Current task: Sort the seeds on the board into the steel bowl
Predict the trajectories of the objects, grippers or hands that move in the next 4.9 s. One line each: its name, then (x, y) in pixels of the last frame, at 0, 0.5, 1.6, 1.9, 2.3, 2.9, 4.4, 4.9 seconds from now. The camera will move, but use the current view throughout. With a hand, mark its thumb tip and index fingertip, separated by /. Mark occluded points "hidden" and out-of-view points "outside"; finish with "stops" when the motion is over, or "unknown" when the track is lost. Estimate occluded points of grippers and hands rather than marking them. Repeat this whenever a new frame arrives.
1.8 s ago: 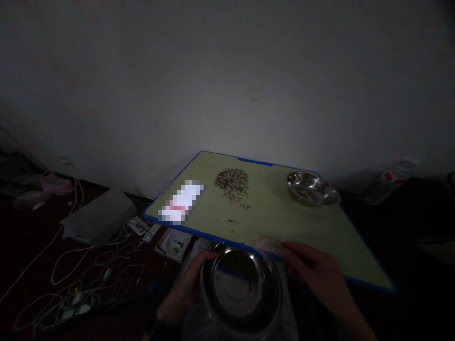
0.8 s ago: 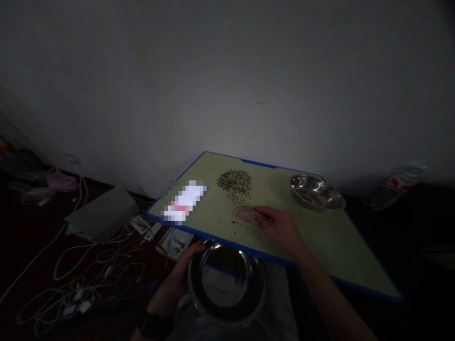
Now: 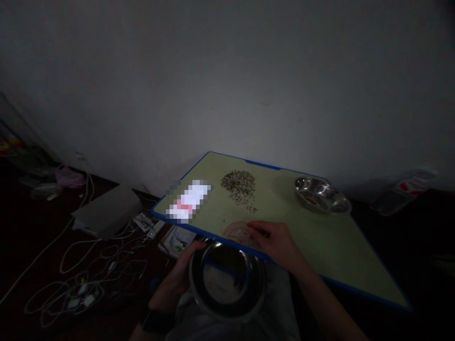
round steel bowl: (227, 282) (224, 278) (219, 278) (217, 278) (218, 278) (221, 277) (225, 280) (226, 280)
clear pink plastic protractor: (239, 232) (240, 218) (229, 229) (222, 215) (231, 213) (248, 222) (273, 210) (263, 220)
right hand: (253, 230)/(245, 227) (251, 219)/(245, 214) (239, 247)/(231, 235) (223, 233)/(219, 221) (227, 228)/(224, 228) (252, 241)/(246, 231) (283, 222)/(276, 214) (279, 238)/(267, 228)

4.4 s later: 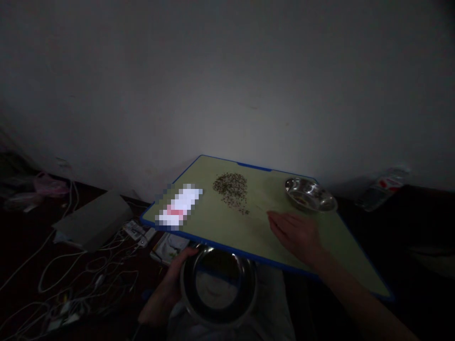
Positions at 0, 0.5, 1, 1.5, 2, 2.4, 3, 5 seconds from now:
clear pink plastic protractor: (264, 212) (255, 222) (260, 210) (265, 197) (265, 212) (258, 220) (239, 206) (239, 208)
right hand: (274, 223)/(267, 215) (271, 239)/(259, 230) (271, 220)/(263, 214) (271, 203)/(268, 200) (271, 213)/(271, 217) (259, 219)/(257, 227) (239, 205)/(240, 210) (250, 210)/(251, 216)

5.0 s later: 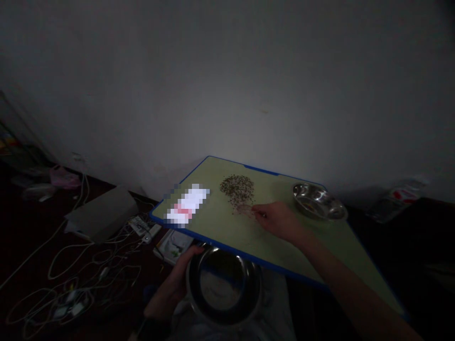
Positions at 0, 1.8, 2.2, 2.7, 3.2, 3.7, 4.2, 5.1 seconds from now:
clear pink plastic protractor: (246, 210) (238, 217) (259, 212) (256, 220) (256, 220) (253, 225) (246, 224) (234, 237)
right hand: (258, 214)/(258, 219) (258, 222)/(246, 217) (271, 217)/(263, 208) (268, 223)/(261, 214) (268, 223)/(260, 215) (265, 230)/(257, 220) (259, 229)/(251, 219) (246, 238)/(235, 231)

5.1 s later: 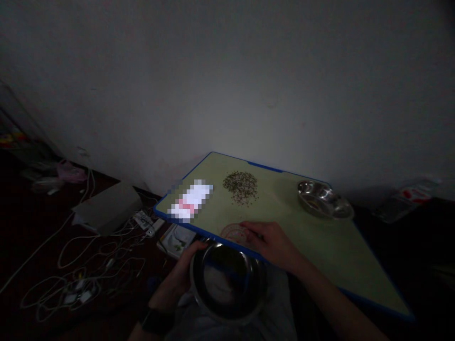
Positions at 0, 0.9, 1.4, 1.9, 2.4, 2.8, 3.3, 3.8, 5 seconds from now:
clear pink plastic protractor: (236, 233) (218, 214) (251, 215) (270, 203) (268, 188) (251, 188) (271, 192) (256, 197) (245, 192)
right hand: (249, 234)/(238, 227) (216, 230)/(212, 217) (256, 232)/(248, 217) (273, 213)/(267, 200) (273, 189)/(271, 186) (262, 189)/(259, 185) (271, 195)/(269, 196) (257, 195)/(256, 196) (253, 194)/(251, 189)

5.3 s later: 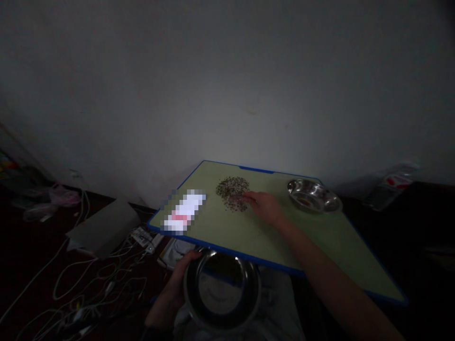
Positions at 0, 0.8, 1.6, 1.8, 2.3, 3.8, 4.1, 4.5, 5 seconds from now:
clear pink plastic protractor: (238, 198) (234, 202) (234, 204) (233, 204) (232, 205) (227, 207) stops
right hand: (246, 199)/(243, 196) (244, 202)/(241, 198) (243, 203)/(238, 198) (242, 204)/(237, 200) (240, 205)/(236, 199) (235, 207)/(230, 202) stops

